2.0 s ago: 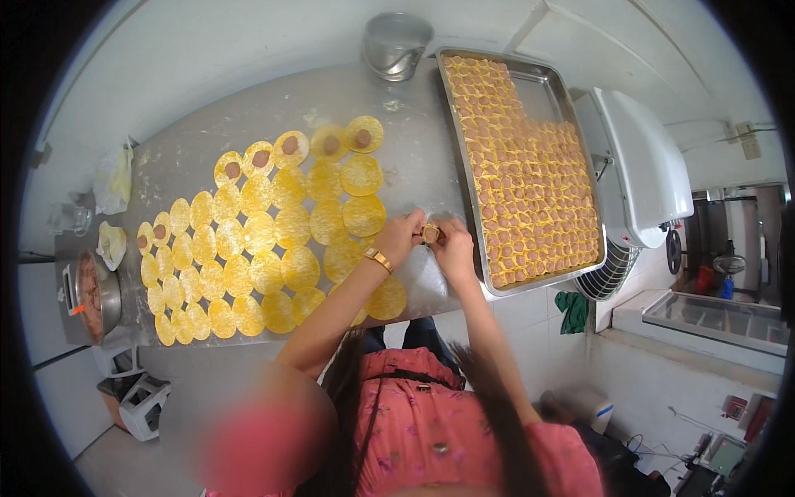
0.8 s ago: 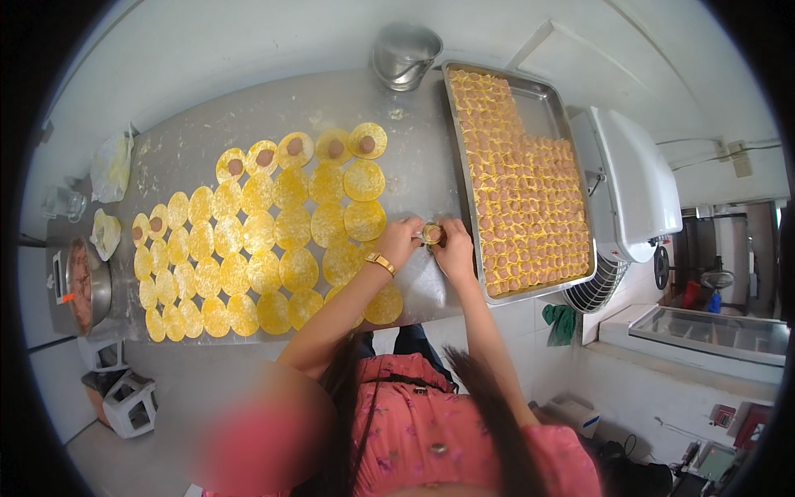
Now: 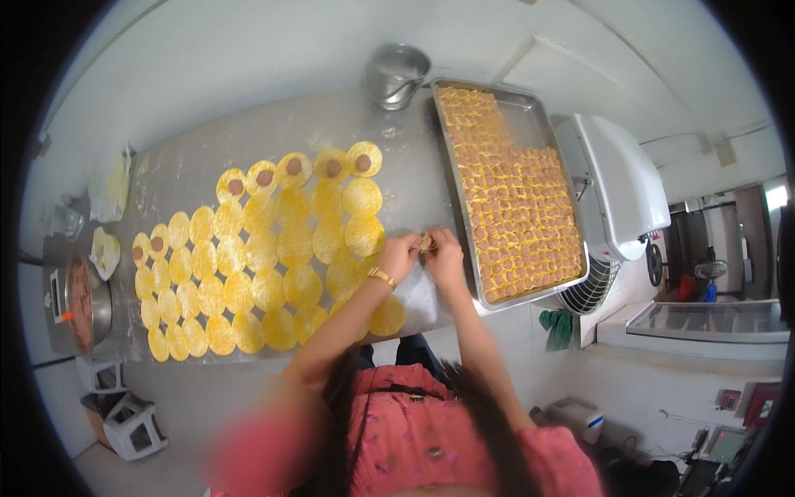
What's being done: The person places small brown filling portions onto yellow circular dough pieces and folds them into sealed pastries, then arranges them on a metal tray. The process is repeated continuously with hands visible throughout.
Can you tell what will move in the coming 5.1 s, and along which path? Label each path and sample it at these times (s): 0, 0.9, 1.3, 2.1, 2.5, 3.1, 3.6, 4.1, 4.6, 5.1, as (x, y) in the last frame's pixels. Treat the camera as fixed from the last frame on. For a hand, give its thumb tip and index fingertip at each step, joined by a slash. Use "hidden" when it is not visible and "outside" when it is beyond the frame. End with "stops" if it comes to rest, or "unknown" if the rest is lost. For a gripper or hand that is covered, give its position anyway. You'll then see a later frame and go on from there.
yellow dough wrapper with filling: (425, 242) (506, 136) (502, 145) hidden hidden hidden hidden hidden hidden hidden
yellow dough wrapper with filling: (232, 186) (232, 186) (232, 186) (232, 186) (242, 181) (254, 175) (415, 246) (414, 255) (427, 248) (425, 264)
left hand: (414, 249)/(418, 240) (407, 285)/(409, 270) (423, 284)/(424, 270) (273, 220)/(269, 222) (227, 190)/(222, 191) (237, 174)/(244, 170) (395, 237)/(398, 230) (400, 261)/(405, 248) (415, 254)/(411, 247) (411, 268)/(410, 262)
right hand: (429, 249)/(429, 231) (510, 141)/(503, 131) (509, 147)/(497, 138) (453, 138)/(442, 134) (435, 208)/(416, 200) (380, 226)/(370, 216) (435, 255)/(427, 252) (424, 267)/(425, 253) (433, 262)/(436, 249) (431, 273)/(433, 258)

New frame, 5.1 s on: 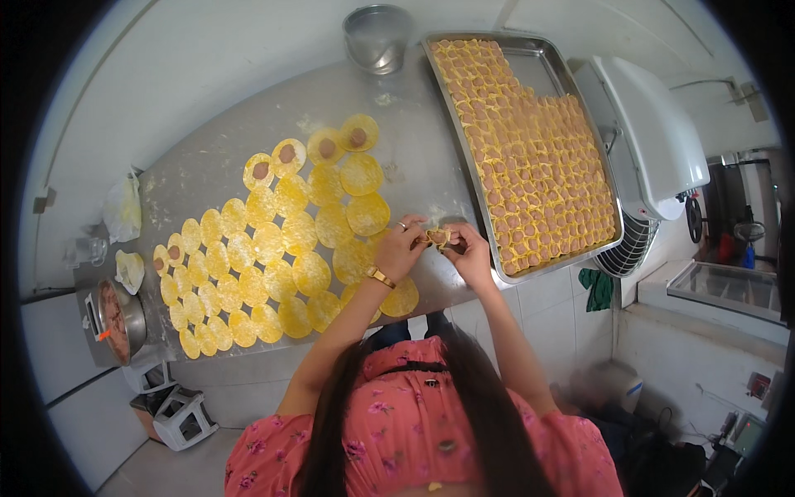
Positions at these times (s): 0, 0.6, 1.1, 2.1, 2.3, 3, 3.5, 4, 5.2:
left hand: (423, 241)/(421, 235) (419, 241)/(423, 224) (422, 238)/(419, 233) (420, 247)/(423, 229) (421, 248)/(423, 231) (437, 250)/(433, 233) (435, 244)/(432, 230) (432, 240)/(430, 227) (427, 242)/(417, 233)
right hand: (446, 244)/(446, 229) (445, 242)/(453, 232) (453, 234)/(452, 226) (445, 251)/(443, 234) (446, 252)/(442, 236) (453, 243)/(447, 227) (448, 242)/(444, 223) (449, 239)/(444, 223) (439, 224)/(426, 217)

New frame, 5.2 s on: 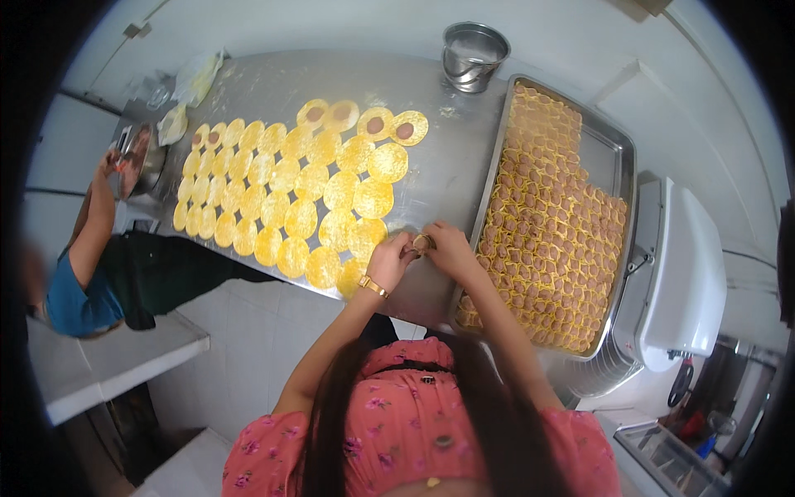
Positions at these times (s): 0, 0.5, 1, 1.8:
yellow dough wrapper with filling: (421, 244) (419, 237) (565, 156) (575, 164)
left hand: (413, 254)/(409, 241) (407, 247)/(404, 238) (377, 261)/(379, 254) (395, 275)/(401, 268)
right hand: (433, 245)/(425, 232) (424, 239)/(418, 225) (562, 165)/(569, 152) (582, 176)/(573, 158)

